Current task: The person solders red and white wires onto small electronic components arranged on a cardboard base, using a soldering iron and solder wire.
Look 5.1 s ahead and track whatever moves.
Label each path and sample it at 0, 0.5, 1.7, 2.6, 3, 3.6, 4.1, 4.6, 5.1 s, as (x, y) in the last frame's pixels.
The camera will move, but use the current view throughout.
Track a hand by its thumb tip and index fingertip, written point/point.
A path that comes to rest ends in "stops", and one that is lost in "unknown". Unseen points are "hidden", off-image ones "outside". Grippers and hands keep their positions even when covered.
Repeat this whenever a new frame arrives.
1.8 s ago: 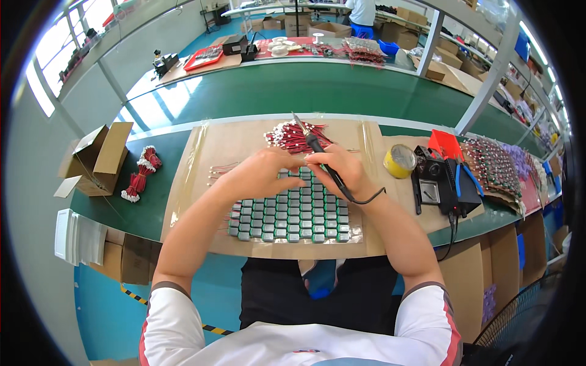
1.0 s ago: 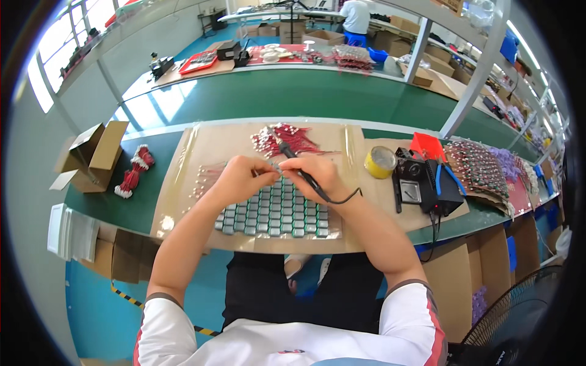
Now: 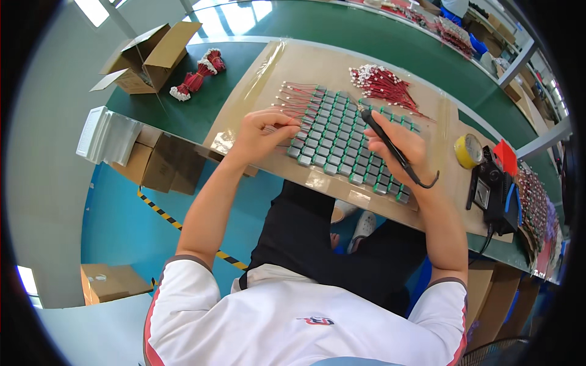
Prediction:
black soldering iron: (381, 135) (366, 164) (353, 172) (352, 173) (353, 172) (354, 171) stops
red wire lead with white connector: (282, 127) (282, 143) (284, 142) (285, 142) (285, 142) (284, 142) (284, 142) (284, 139) (284, 147)
left hand: (297, 131)/(298, 124) (293, 146)/(293, 141) (291, 147)/(290, 143) unknown
right hand: (369, 144)/(371, 114) (363, 169)/(358, 147) (351, 178)/(345, 157) (349, 178)/(344, 158) (351, 178)/(346, 157) (352, 176)/(347, 156) (359, 177)/(353, 157) (358, 175)/(351, 154) (356, 175)/(349, 153)

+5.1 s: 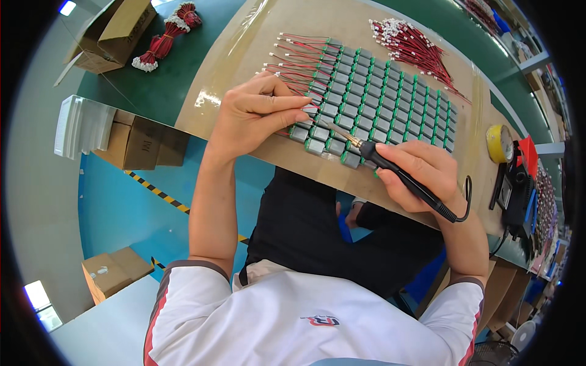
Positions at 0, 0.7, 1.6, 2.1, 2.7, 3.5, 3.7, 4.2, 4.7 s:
black soldering iron: (389, 166) (384, 175) (380, 176) (380, 177) (382, 175) (470, 98) (464, 95) (448, 60) (451, 50)
red wire lead with white connector: (284, 125) (276, 126) (278, 126) (279, 126) (279, 126) (295, 125) (303, 128) hidden hidden
left hand: (301, 118)/(309, 100) (290, 134)/(295, 125) (294, 134)/(297, 127) unknown
right hand: (384, 169)/(380, 144) (379, 178)/(375, 156) (375, 181)/(370, 159) (375, 181)/(370, 159) (377, 180)/(372, 155) (461, 98)/(461, 85) (459, 94)/(458, 84) (441, 74)/(435, 68) (436, 64)/(434, 50)

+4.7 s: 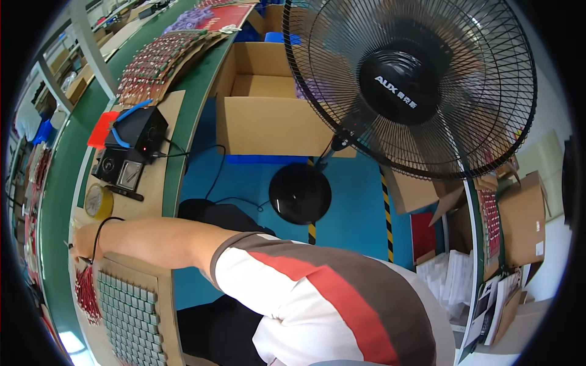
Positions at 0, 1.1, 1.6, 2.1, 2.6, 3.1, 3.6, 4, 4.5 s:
black soldering iron: (72, 247) (74, 222) (118, 331) (126, 343) (134, 346) (147, 349) (158, 351) stops
red wire lead with white connector: hidden (75, 249) (137, 356) (149, 358) (152, 361) outside stops
left hand: outside outside outside (154, 353)/(147, 351) (158, 361)/(150, 360) outside stops
right hand: (87, 259)/(80, 262) (79, 237)/(70, 233) (128, 333)/(120, 345) (144, 350)/(132, 357) (146, 348)/(139, 359) (156, 349)/(139, 357) (162, 348)/(152, 358) stops

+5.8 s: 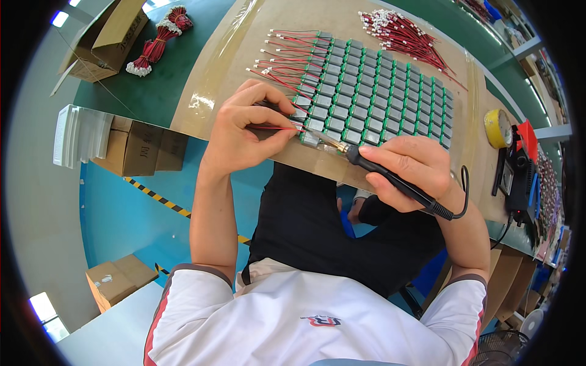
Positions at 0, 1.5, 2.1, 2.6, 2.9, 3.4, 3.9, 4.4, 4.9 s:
black soldering iron: (377, 169) (380, 165) (377, 174) (374, 177) (374, 177) (374, 178) (376, 177) (382, 170) (469, 81)
right hand: (373, 172)/(366, 149) (375, 168)/(368, 143) (373, 178)/(365, 156) (371, 181)/(363, 159) (370, 181)/(361, 160) (370, 181)/(361, 160) (371, 181)/(364, 157) (377, 175)/(371, 149) (449, 77)/(448, 54)

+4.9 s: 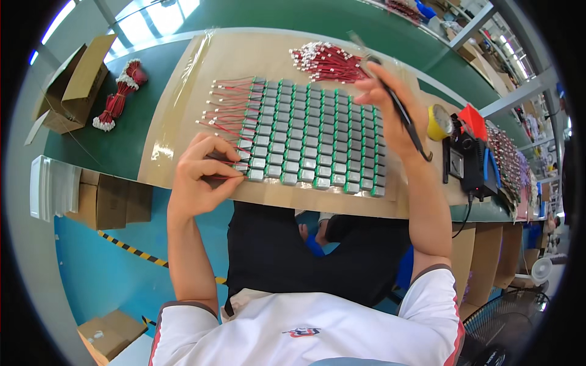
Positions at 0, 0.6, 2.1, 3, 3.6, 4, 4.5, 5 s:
black soldering iron: (389, 91) (393, 90) (355, 103) (362, 109) (349, 121) (351, 118) (363, 103) (371, 97)
red wire lead with white connector: hidden hidden (324, 99) (312, 106) (308, 120) (307, 115) (270, 73) (257, 62)
left hand: (237, 182)/(240, 172) (225, 171)/(228, 158) (317, 111)/(317, 105) (303, 111)/(304, 108) (310, 131)/(311, 125) (307, 126)/(310, 119) (283, 82)/(284, 80) (267, 65)/(265, 64)
right hand: (369, 93)/(367, 72) (387, 90)/(382, 83) (339, 113)/(342, 96) (338, 120)/(343, 106) (325, 128)/(330, 112) (329, 124)/(332, 109) (349, 111)/(346, 90) (362, 102)/(363, 79)

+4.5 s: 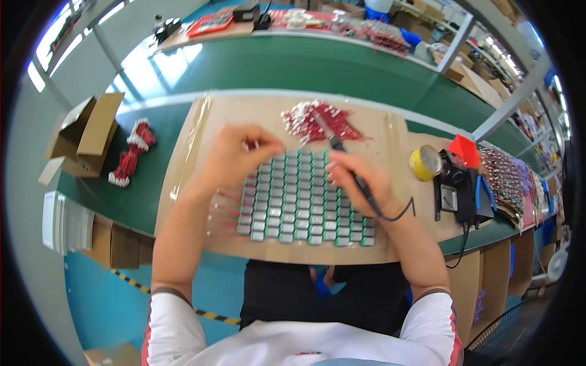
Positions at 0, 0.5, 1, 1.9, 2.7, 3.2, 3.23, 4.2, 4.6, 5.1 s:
black soldering iron: (347, 164) (355, 157) (350, 142) (341, 156) (339, 156) (333, 156) (333, 156) (328, 162) stops
red wire lead with white connector: (263, 145) (253, 129) (255, 137) (253, 137) (249, 133) (255, 136) (255, 137) (259, 144) stops
left hand: (275, 152)/(275, 149) (261, 132)/(260, 129) (263, 141)/(261, 138) (261, 139)/(261, 134) (259, 136)/(259, 134) (263, 138)/(260, 138) (264, 139)/(260, 139) (269, 144)/(263, 144) stops
right hand: (336, 172)/(330, 154) (347, 162)/(346, 140) (343, 143)/(337, 131) (330, 160)/(327, 142) (329, 159)/(325, 142) (328, 158)/(320, 142) (329, 158)/(320, 142) (321, 166)/(314, 148) stops

